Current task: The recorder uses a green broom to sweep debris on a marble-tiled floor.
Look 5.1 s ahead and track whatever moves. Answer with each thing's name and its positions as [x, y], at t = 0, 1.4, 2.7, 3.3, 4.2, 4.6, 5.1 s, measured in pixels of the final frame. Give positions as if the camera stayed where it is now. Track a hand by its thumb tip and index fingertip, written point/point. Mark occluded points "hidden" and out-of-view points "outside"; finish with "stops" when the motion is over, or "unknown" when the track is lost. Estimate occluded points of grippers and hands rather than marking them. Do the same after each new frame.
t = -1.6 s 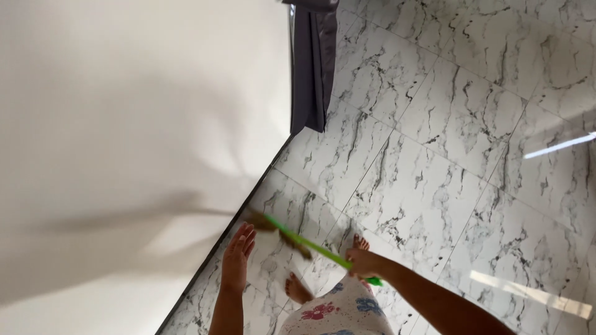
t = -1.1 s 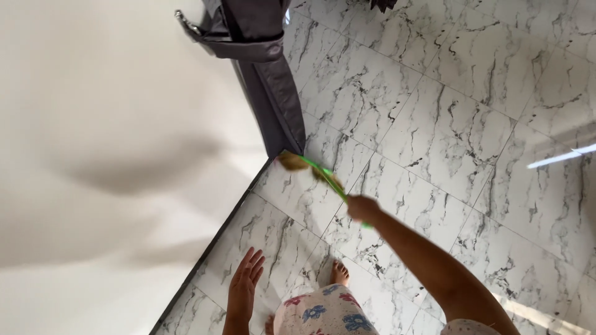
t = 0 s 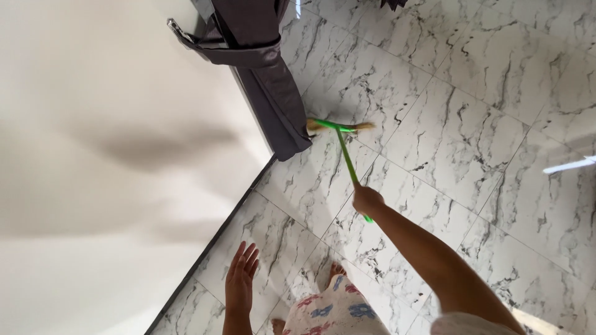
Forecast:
green broom: [346, 154] [387, 222] [507, 153] [379, 60] [545, 120] [420, 28] [548, 43]
left hand: [235, 256]/[241, 242] [294, 140]/[302, 133] [369, 81]/[369, 78] [355, 38]/[355, 41] [422, 24]/[419, 28] [414, 26]/[409, 30] [471, 6]/[464, 11]
right hand: [359, 201]/[359, 183] [416, 273]/[415, 256] [476, 168]/[474, 173] [400, 103]/[403, 97] [491, 120]/[494, 126] [445, 73]/[442, 76] [593, 89]/[586, 94]

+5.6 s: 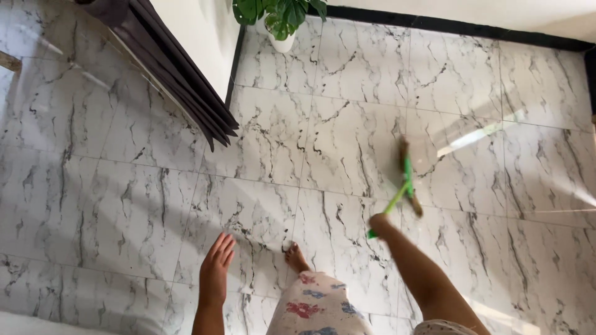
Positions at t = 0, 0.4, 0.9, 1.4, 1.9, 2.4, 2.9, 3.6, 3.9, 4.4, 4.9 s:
green broom: [399, 195] [242, 190] [353, 140] [435, 118] [309, 120] [425, 58] [320, 89] [274, 38] [274, 102] [284, 45] [260, 127]
left hand: [220, 243]/[226, 231] [207, 217]/[211, 207] [268, 170]/[270, 162] [315, 131]/[311, 128] [301, 121]/[296, 119] [303, 106]/[301, 106] [268, 114]/[266, 114] [267, 136]/[264, 139] [264, 127]/[258, 131] [264, 123]/[256, 124] [257, 168]/[249, 167]
right hand: [379, 235]/[379, 230] [259, 224]/[261, 226] [396, 178]/[394, 176] [408, 144]/[411, 148] [344, 142]/[342, 146] [421, 85]/[419, 89] [331, 128]/[331, 126] [286, 77]/[288, 75] [306, 127]/[307, 122] [317, 58]/[319, 54] [278, 152]/[282, 151]

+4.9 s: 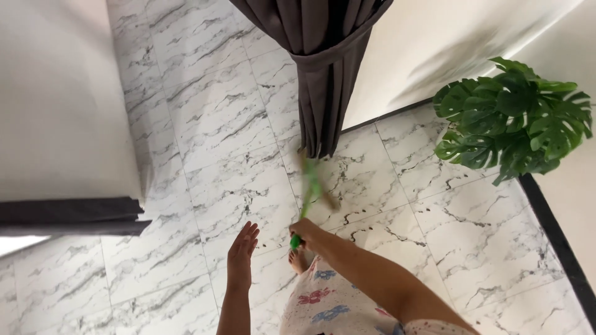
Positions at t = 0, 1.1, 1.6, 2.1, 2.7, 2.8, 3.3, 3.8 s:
green broom: [308, 197] [504, 242] [449, 230] [420, 181] [439, 176] [446, 166] [421, 117] [404, 110]
left hand: [246, 236]/[249, 222] [377, 187]/[375, 172] [330, 195]/[326, 180] [346, 160]/[346, 149] [447, 171]/[452, 157] [452, 159]/[453, 150] [418, 98]/[415, 91] [405, 80]/[394, 79]
right hand: [292, 229]/[295, 232] [555, 238]/[513, 234] [428, 237]/[435, 241] [474, 191]/[448, 189] [453, 158]/[450, 157] [453, 147]/[453, 144] [426, 81]/[426, 81] [432, 125]/[430, 122]

